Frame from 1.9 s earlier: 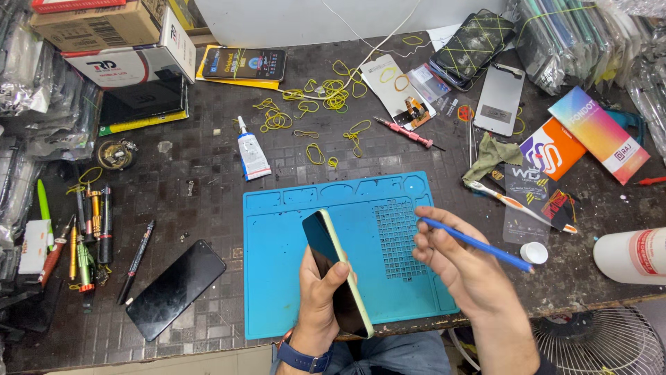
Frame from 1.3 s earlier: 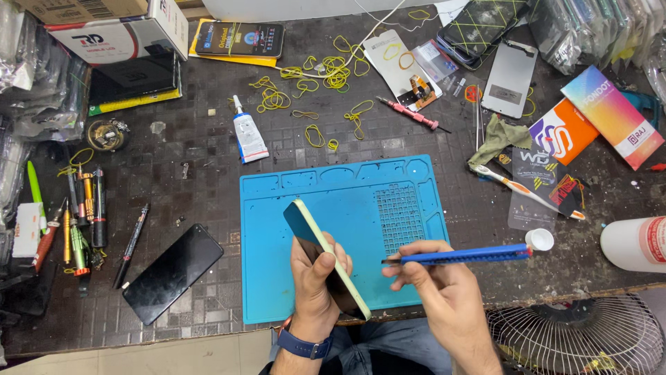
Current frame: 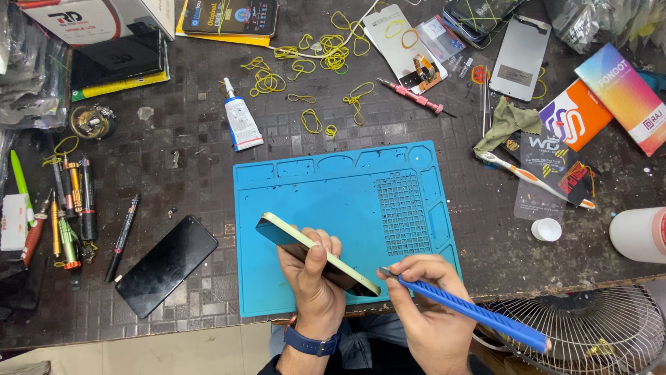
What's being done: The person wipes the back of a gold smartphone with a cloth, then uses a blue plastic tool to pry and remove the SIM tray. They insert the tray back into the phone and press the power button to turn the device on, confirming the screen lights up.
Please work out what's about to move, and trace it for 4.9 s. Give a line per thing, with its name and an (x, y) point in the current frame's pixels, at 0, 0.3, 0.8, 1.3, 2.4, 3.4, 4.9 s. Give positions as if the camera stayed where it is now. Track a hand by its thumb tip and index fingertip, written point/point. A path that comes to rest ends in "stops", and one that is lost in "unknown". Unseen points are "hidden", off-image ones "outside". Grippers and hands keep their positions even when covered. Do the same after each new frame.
light green-gold smartphone: (318, 255) (318, 255) (315, 254) (313, 253) (318, 250) (315, 249) (330, 237)
blue plastic utility knife: (466, 309) (460, 297) (457, 290) (455, 314) (461, 274) (455, 273) (501, 130)
left hand: (319, 243)/(301, 227) (321, 242)/(301, 227) (319, 244)/(303, 239) (325, 239)/(308, 236) (332, 235)/(303, 226) (336, 237)/(299, 224) (355, 220)/(319, 202)
right hand: (391, 279)/(404, 273) (384, 282)/(392, 274) (382, 281)/(390, 274) (379, 277)/(386, 272) (386, 269)/(392, 262) (381, 265)/(382, 260) (408, 244)/(407, 224)

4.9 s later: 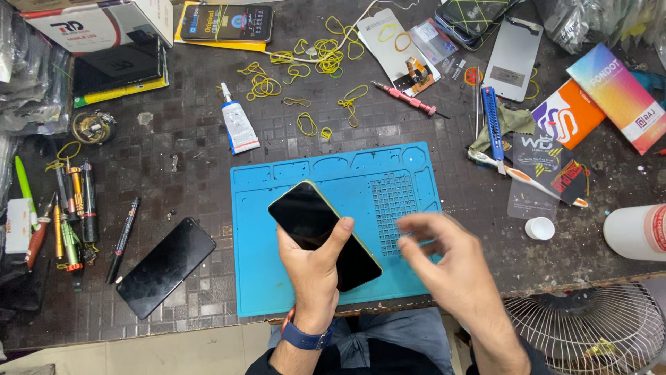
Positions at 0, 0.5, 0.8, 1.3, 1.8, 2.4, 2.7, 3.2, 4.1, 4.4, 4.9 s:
light green-gold smartphone: (325, 236) (334, 234) (336, 234) (334, 228) (332, 219) (333, 216) (329, 215) (317, 218) (317, 228) stops
SIM tray with red-and-white card: hidden hidden hidden hidden hidden (381, 248) (401, 229) (413, 214) stops
left hand: (349, 220)/(314, 202) (364, 220)/(332, 205) (366, 220)/(332, 201) (366, 217)/(331, 199) (365, 205)/(325, 187) (363, 207)/(327, 188) (358, 205)/(324, 188) (340, 210)/(322, 184) (342, 223)/(323, 190) (345, 224)/(323, 193) (349, 227)/(324, 194)
right hand: (402, 243)/(402, 223) (385, 260)/(378, 259) (382, 260)/(377, 261) (380, 259)/(378, 257) (372, 253)/(378, 251) (387, 245)/(389, 246) (414, 226)/(414, 225) (429, 213)/(430, 212) (354, 271)/(353, 266) (354, 273)/(354, 269) (356, 277)/(351, 251)

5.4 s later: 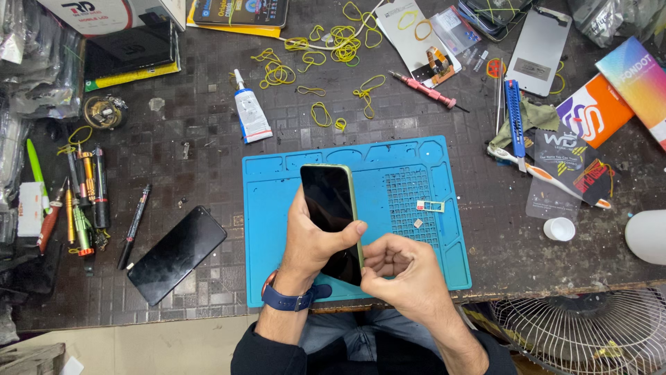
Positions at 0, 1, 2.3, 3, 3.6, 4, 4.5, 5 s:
left hand: (366, 225)/(342, 186) (371, 239)/(350, 187) (336, 206)/(332, 181) (352, 212)/(339, 187) (361, 220)/(345, 187) (360, 219)/(346, 188) (365, 222)/(347, 186) (360, 220)/(348, 189)
right hand: (364, 273)/(362, 262) (364, 263)/(368, 259) (353, 269)/(352, 243) (367, 274)/(358, 251) (364, 277)/(361, 266) (363, 270)/(362, 262) (363, 258)/(367, 254) (364, 238)/(370, 231)

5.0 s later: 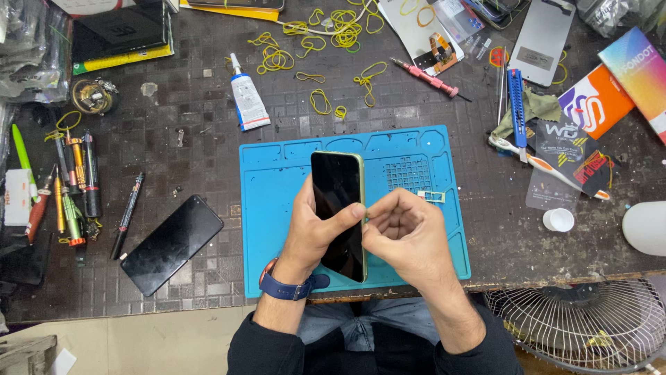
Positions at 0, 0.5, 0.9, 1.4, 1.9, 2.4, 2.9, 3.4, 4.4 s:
light green-gold smartphone: (339, 216) (358, 227) (401, 191) (362, 211) (354, 214) (372, 233) (376, 267) (356, 242) (346, 209)
left hand: (361, 208)/(348, 177) (373, 224)/(364, 183) (322, 239)/(345, 150) (270, 203)/(296, 164) (253, 200)/(283, 157) (268, 219)/(308, 168) (271, 223)/(347, 195) (260, 177)/(370, 164) (300, 178)/(370, 168)
right hand: (365, 227)/(371, 220) (373, 220)/(376, 196) (433, 203)/(434, 182) (356, 300)/(385, 254) (360, 309)/(370, 273) (359, 293)/(356, 273) (380, 278)/(367, 277) (419, 270)/(383, 263) (390, 241)/(363, 230)

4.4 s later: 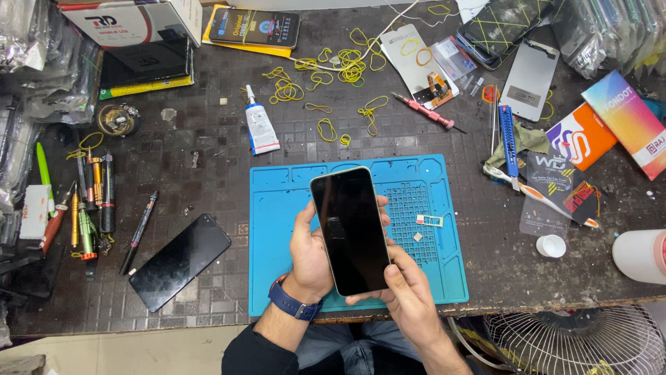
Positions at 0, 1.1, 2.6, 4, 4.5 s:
light green-gold smartphone: (351, 231) (362, 244) (351, 253) stops
left hand: (309, 200)/(374, 193) (319, 206)/(379, 197) (307, 198)/(368, 206) stops
right hand: (391, 263)/(366, 252) (361, 277)/(394, 227) (337, 311)/(380, 233) (385, 310)/(375, 230) (336, 313)/(383, 232)

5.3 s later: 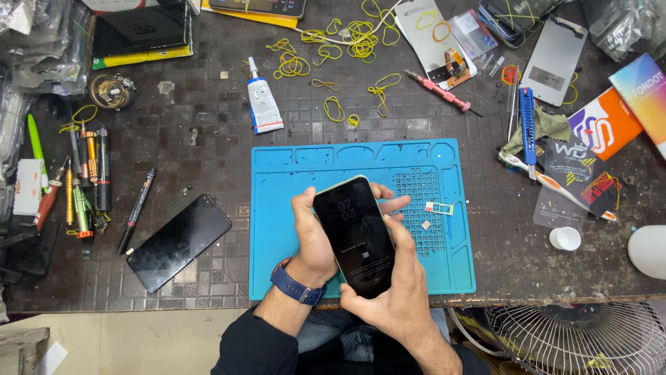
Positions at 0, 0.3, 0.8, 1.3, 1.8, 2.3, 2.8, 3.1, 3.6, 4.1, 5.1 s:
left hand: (310, 185)/(377, 195) (309, 183)/(379, 196) (310, 185)/(377, 199) (310, 185)/(378, 201) (310, 186)/(378, 200) (309, 185)/(378, 200) (310, 186)/(380, 201) (313, 185)/(383, 199) (315, 185)/(390, 190) (312, 187)/(385, 185) (309, 184)/(358, 180)

